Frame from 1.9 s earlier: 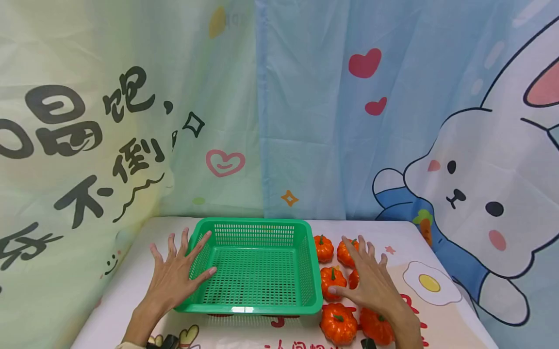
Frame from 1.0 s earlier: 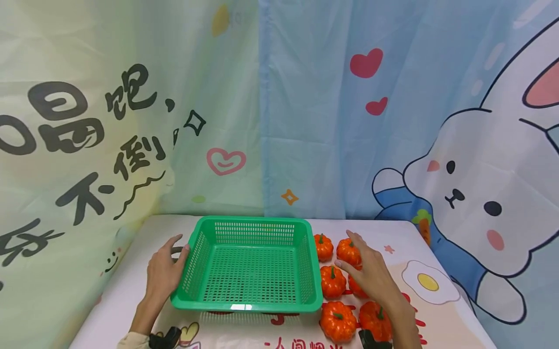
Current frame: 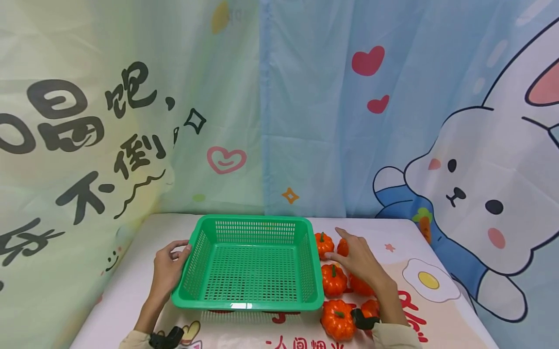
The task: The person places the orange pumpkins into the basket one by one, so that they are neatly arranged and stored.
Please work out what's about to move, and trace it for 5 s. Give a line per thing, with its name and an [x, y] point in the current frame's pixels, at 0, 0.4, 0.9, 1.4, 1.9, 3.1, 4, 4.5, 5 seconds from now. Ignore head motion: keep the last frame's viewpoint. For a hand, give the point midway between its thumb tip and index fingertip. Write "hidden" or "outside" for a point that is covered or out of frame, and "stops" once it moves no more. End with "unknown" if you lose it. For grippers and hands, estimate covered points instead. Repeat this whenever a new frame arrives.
right hand: [336, 238] [332, 238] [329, 238] [329, 238] [327, 239] [325, 241] [326, 242] [329, 242] [331, 241]

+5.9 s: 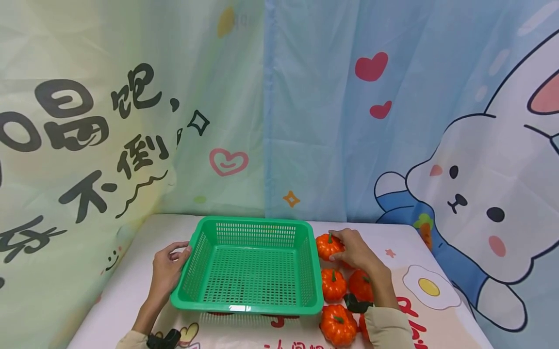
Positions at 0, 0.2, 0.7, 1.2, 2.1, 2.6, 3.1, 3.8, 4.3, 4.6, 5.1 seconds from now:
small orange pumpkin: [329, 246] [330, 247] [333, 246] [335, 245] [337, 247] [337, 246] [332, 246] [323, 249] [317, 252] [312, 253] [303, 256]
right hand: [332, 243] [333, 243] [337, 242] [338, 243] [340, 244] [340, 243] [336, 244] [328, 245] [322, 247] [319, 249] [309, 252]

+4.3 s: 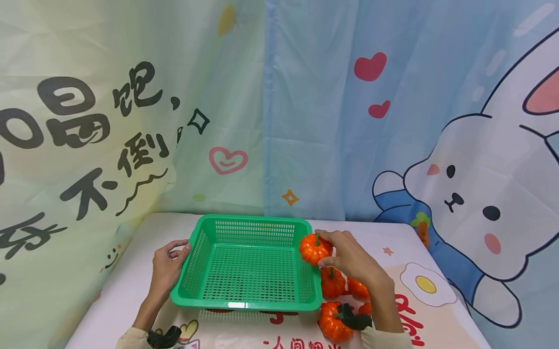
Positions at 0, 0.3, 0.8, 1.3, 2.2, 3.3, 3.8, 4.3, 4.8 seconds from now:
small orange pumpkin: [315, 249] [311, 250] [302, 254] [294, 258] [282, 265] [259, 275] [251, 279] [244, 282] [236, 284]
right hand: [320, 245] [318, 246] [308, 250] [299, 253] [289, 260] [266, 270] [258, 274] [250, 278] [241, 282]

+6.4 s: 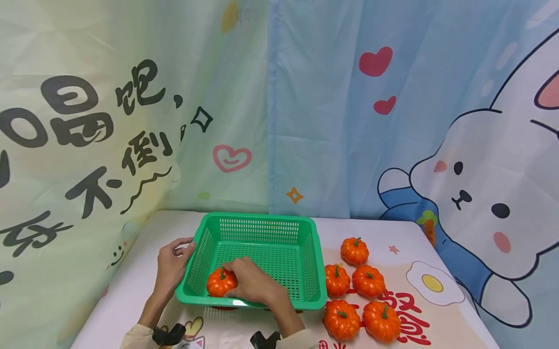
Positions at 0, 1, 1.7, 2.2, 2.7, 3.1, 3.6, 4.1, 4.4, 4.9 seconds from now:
right hand: [230, 283] [228, 283] [228, 280] [229, 281] [235, 277] [241, 270] [249, 264] [264, 254] [276, 248] [290, 245]

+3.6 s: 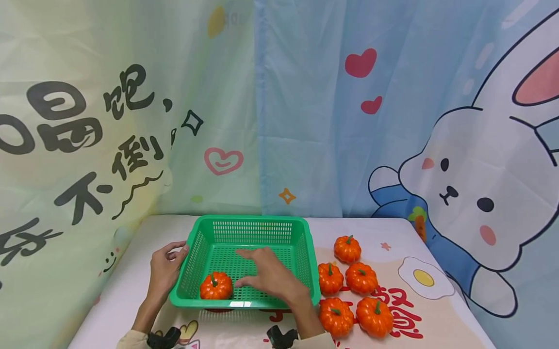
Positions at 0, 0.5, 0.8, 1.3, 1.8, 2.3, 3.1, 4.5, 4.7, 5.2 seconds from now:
right hand: [243, 265] [258, 255] [269, 249] [283, 245] [293, 241] [311, 234] [335, 231] [352, 237] [353, 238] [355, 242]

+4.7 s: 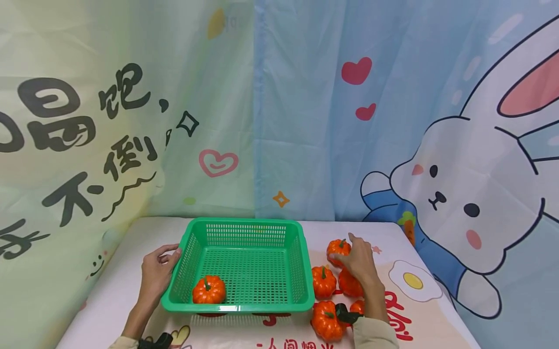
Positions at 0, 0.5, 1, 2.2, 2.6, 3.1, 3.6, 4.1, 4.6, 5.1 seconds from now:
small orange pumpkin: [340, 252] [340, 252] [340, 252] [340, 248] [340, 247] [339, 245] [337, 242] [336, 241] [334, 238] [329, 237]
right hand: [346, 242] [348, 245] [347, 247] [347, 244] [347, 243] [344, 240] [344, 238] [343, 236] [341, 234] [337, 231]

